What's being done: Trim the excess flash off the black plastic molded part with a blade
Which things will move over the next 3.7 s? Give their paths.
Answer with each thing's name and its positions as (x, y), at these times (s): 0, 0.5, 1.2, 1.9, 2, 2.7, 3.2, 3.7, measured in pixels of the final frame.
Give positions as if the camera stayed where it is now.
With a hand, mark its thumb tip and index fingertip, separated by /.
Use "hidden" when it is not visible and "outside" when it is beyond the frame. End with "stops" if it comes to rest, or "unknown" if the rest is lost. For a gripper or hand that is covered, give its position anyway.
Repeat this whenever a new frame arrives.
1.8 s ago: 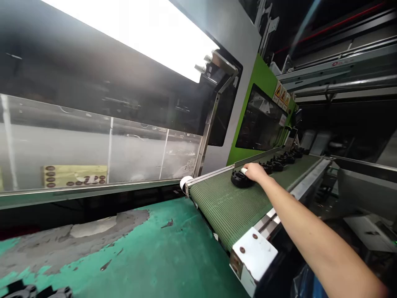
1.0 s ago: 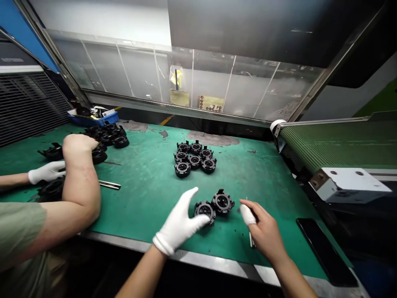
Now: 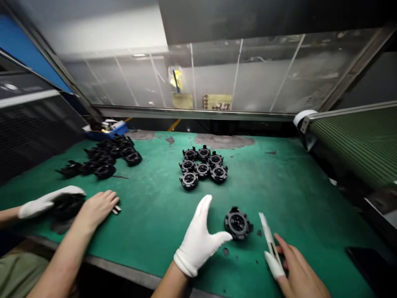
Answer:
black round plastic molded part: (238, 223) (228, 237) (226, 242) (210, 234) (210, 232) (205, 235) (205, 239) (212, 244)
slim metal utility knife: (270, 240) (278, 257) (273, 224) (229, 238) (248, 216) (219, 235) (250, 197) (235, 243)
left hand: (226, 232)/(211, 198) (232, 251)/(227, 212) (225, 256)/(229, 219) (218, 250)/(207, 214) (216, 248)/(206, 213) (214, 251)/(196, 214) (210, 251)/(203, 215) (221, 268)/(205, 221)
right hand: (280, 265)/(275, 240) (288, 270)/(271, 248) (294, 236)/(277, 219) (256, 244)/(237, 228) (273, 229)/(258, 213) (242, 239)/(226, 229) (264, 204)/(251, 196) (254, 249)/(239, 239)

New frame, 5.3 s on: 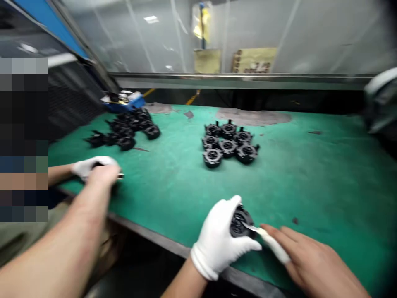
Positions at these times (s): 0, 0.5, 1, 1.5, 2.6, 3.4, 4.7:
black round plastic molded part: (239, 222) (245, 221) (246, 220) (249, 223) stops
slim metal utility knife: hidden (267, 231) (268, 231) (277, 236) (264, 231) (269, 220) (271, 231)
left hand: (267, 253)/(242, 200) (264, 242)/(244, 198) (264, 237)/(246, 199) (264, 256)/(257, 202) (263, 238)/(245, 199) (267, 242)/(243, 199) (272, 247)/(245, 201)

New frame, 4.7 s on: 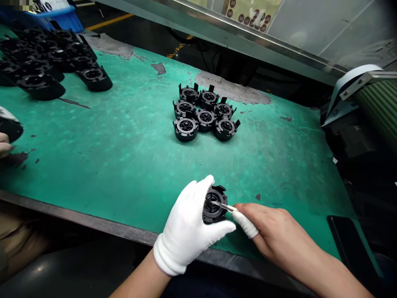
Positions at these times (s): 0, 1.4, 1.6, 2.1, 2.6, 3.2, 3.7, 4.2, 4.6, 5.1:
black round plastic molded part: (213, 204) (214, 203) (214, 204) (214, 204) (212, 207) (216, 209) stops
slim metal utility knife: (232, 209) (234, 196) (237, 206) (233, 216) (233, 206) (237, 213) (237, 224) (235, 228) (233, 200) (237, 216)
left hand: (232, 226)/(212, 181) (229, 221)/(214, 181) (229, 222)/(214, 181) (230, 222)/(214, 182) (227, 225)/(206, 188) (224, 229)/(211, 185) (229, 232)/(214, 191) (231, 232)/(214, 191) (221, 246)/(201, 208) (221, 232)/(207, 187)
right hand: (250, 224)/(231, 212) (251, 200)/(234, 196) (254, 213)/(237, 211) (252, 233)/(230, 214) (237, 214)/(226, 206) (257, 231)/(237, 211) (257, 243)/(235, 221) (255, 247)/(233, 222) (235, 209)/(225, 193) (257, 235)/(238, 215)

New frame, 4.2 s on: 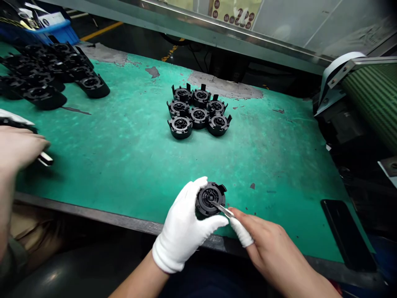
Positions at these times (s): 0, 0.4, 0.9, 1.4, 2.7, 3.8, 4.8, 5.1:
slim metal utility knife: (230, 214) (225, 188) (231, 204) (229, 217) (229, 206) (237, 218) (244, 207) (237, 210)
left hand: (224, 217)/(207, 182) (216, 230)/(196, 197) (215, 218)/(201, 178) (220, 218)/(205, 183) (223, 219)/(208, 189) (231, 218)/(208, 185) (230, 218)/(217, 192) (214, 222)/(218, 186)
right hand: (247, 230)/(227, 209) (226, 196)/(218, 183) (250, 219)/(232, 203) (245, 232)/(226, 215) (245, 215)/(232, 200) (252, 230)/(238, 214) (255, 219)/(242, 207) (250, 215)/(236, 206)

